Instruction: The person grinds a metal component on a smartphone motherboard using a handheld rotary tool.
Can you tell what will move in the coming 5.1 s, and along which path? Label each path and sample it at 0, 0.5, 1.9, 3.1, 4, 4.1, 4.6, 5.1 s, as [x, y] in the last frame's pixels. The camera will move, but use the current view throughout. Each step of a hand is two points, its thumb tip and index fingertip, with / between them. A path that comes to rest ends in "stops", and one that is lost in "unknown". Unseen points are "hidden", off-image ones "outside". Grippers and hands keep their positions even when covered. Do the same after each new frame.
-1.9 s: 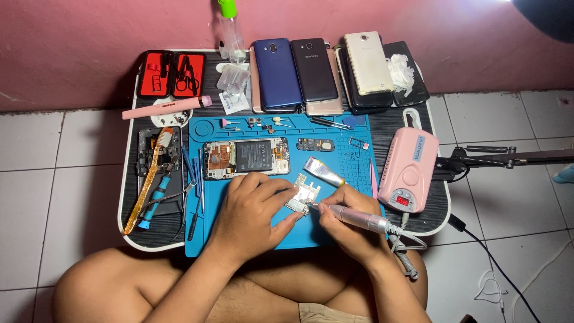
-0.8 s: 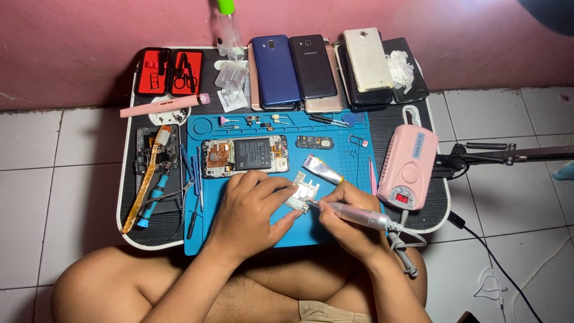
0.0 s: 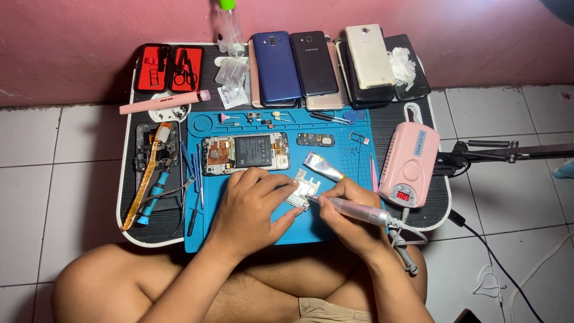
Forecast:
silver rotary tool handpiece: [358, 212] [359, 211] [362, 234] [353, 232] stops
left hand: [299, 209]/[295, 189] [299, 208]/[295, 190] [307, 219]/[302, 175] [301, 216]/[305, 181] stops
right hand: [320, 198]/[325, 200] [322, 198]/[327, 200] [326, 210]/[334, 206] [318, 210]/[328, 205] stops

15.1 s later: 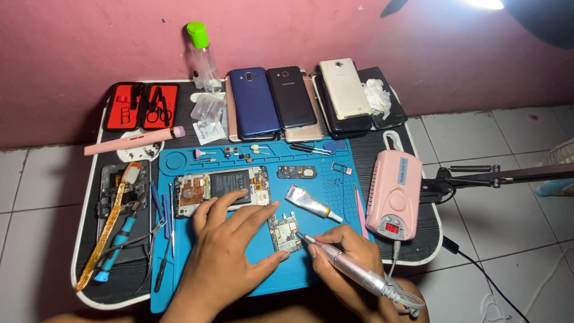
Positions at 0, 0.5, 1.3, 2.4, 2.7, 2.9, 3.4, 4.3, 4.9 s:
silver rotary tool handpiece: [350, 267] [355, 255] [357, 258] [357, 259] [358, 259] [359, 258] [358, 259] [355, 259] [352, 257]
left hand: [285, 255]/[278, 205] [288, 259]/[274, 218] [286, 255]/[280, 223] stops
right hand: [311, 250]/[317, 243] [316, 246]/[320, 235] [324, 247]/[326, 240] [324, 249]/[326, 239] [325, 247]/[327, 240] [325, 247]/[328, 239] [326, 249]/[328, 240] [319, 249]/[322, 241] [318, 247]/[320, 238]

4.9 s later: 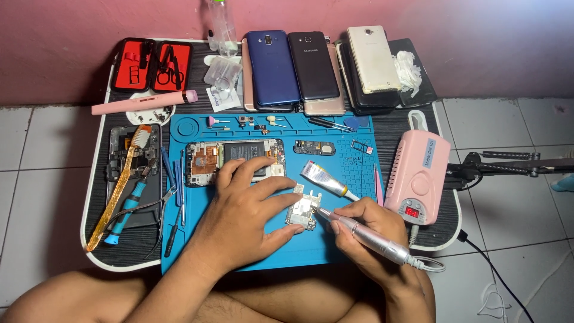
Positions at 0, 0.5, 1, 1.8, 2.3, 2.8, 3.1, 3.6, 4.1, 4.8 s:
silver rotary tool handpiece: [370, 238] [379, 253] [371, 253] [367, 257] stops
left hand: [303, 229]/[301, 196] [312, 236]/[302, 196] [302, 229]/[302, 198] stops
right hand: [335, 225]/[337, 216] [345, 232]/[339, 218] [331, 235]/[336, 224] [328, 238]/[334, 228] [327, 237]/[334, 225] [327, 238]/[334, 228] [327, 235]/[335, 225] [326, 237]/[335, 225] [328, 234]/[336, 224] [327, 239]/[334, 231]

